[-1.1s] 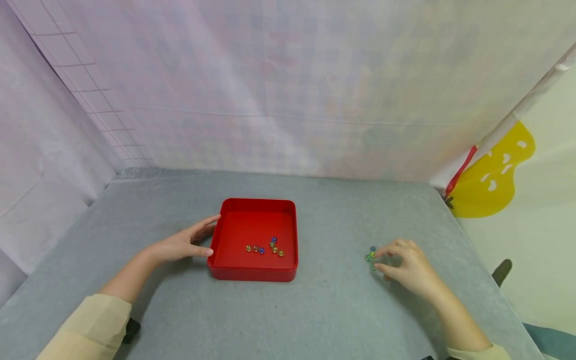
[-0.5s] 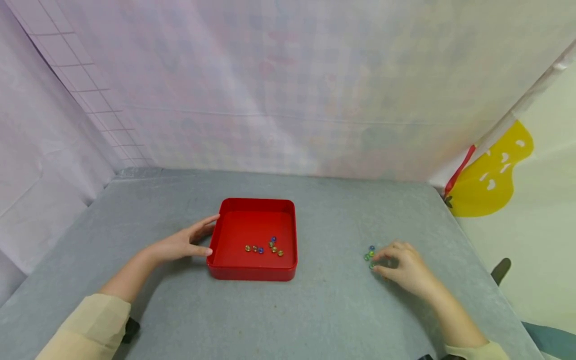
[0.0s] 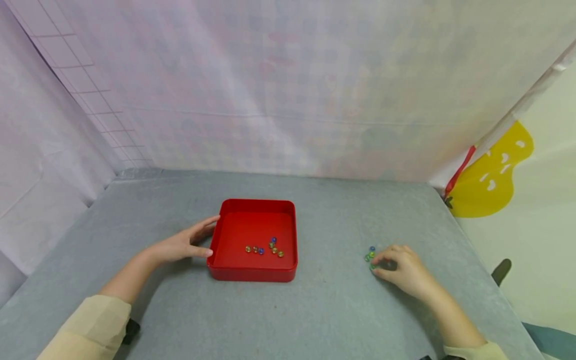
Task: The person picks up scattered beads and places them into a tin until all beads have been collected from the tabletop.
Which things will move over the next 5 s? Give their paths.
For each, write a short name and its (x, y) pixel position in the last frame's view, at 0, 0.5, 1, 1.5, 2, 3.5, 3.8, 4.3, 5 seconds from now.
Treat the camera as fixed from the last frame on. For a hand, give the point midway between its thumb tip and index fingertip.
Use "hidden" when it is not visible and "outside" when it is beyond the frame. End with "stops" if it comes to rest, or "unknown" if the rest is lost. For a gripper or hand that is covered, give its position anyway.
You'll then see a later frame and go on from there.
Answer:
green glass bead: (372, 267) (371, 267) (370, 266) (366, 262) (360, 259) (328, 247) (323, 245) (311, 244) (291, 244)
right hand: (378, 266) (377, 266) (376, 265) (371, 262) (366, 259) (335, 246) (330, 245) (317, 244) (298, 245)

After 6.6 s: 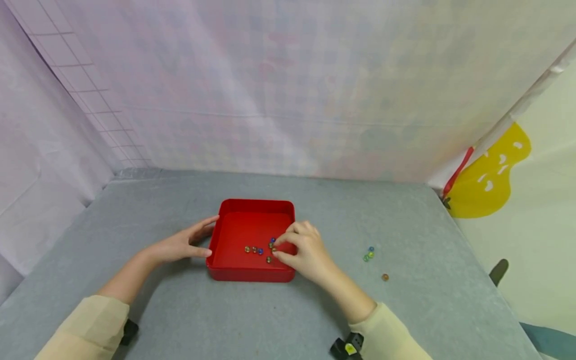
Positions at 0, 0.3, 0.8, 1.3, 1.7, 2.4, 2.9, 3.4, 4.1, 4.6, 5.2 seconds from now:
right hand: (283, 249) (285, 247) (292, 248) (303, 247) (313, 245) (328, 244) (342, 245) (353, 246) (370, 246) (379, 247) (388, 251)

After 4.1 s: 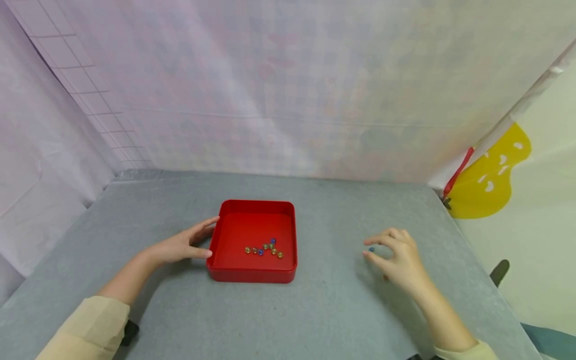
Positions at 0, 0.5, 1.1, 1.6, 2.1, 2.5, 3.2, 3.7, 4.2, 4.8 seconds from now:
right hand: (370, 247) (380, 248) (388, 252) (391, 261) (390, 269) (390, 272) (388, 276) (389, 276) (389, 273) (385, 269)

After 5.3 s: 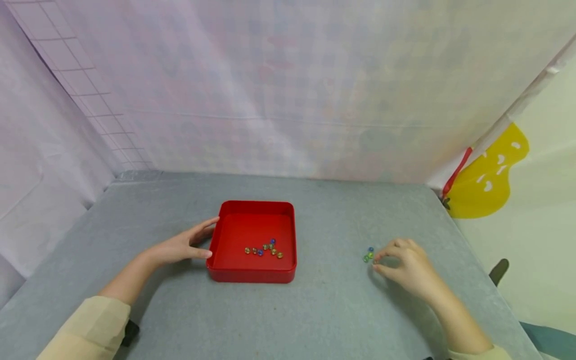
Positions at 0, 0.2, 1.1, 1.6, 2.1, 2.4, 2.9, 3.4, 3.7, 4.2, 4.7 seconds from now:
orange glass bead: (375, 263) (372, 259) (351, 247) (339, 244) (324, 241) (315, 241) (302, 244) (288, 243) (282, 246) (274, 251) (272, 253)
right hand: (379, 263) (376, 259) (355, 248) (344, 244) (330, 241) (321, 241) (308, 244) (296, 243) (289, 247) (283, 251) (280, 253)

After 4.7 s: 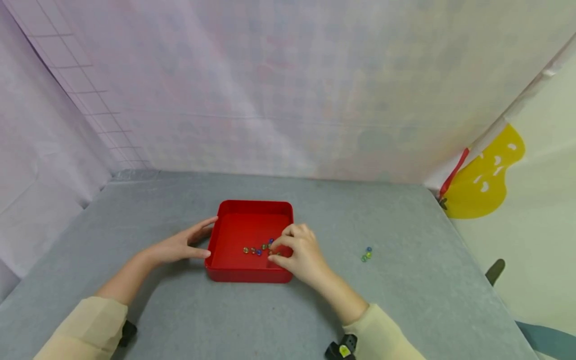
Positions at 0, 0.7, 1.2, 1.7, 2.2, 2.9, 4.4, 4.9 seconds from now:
right hand: (279, 252) (280, 252) (287, 250) (297, 249) (310, 247) (329, 245) (371, 243) (380, 243)

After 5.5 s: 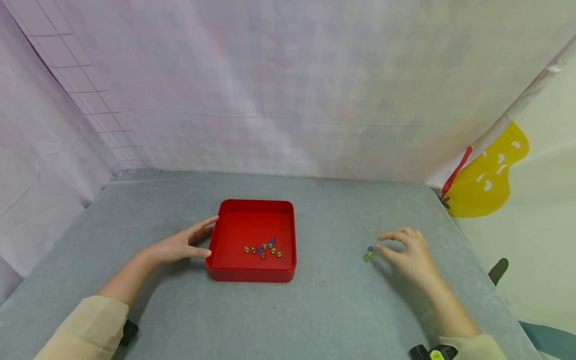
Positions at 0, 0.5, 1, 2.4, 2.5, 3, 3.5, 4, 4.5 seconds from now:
yellow-green glass bead: (370, 254) (370, 254) (370, 254) (371, 257) (371, 257) (371, 256) (370, 253) (366, 250) (359, 247)
right hand: (383, 242) (379, 248) (377, 252) (377, 256) (377, 256) (377, 254) (375, 252) (371, 249) (364, 246)

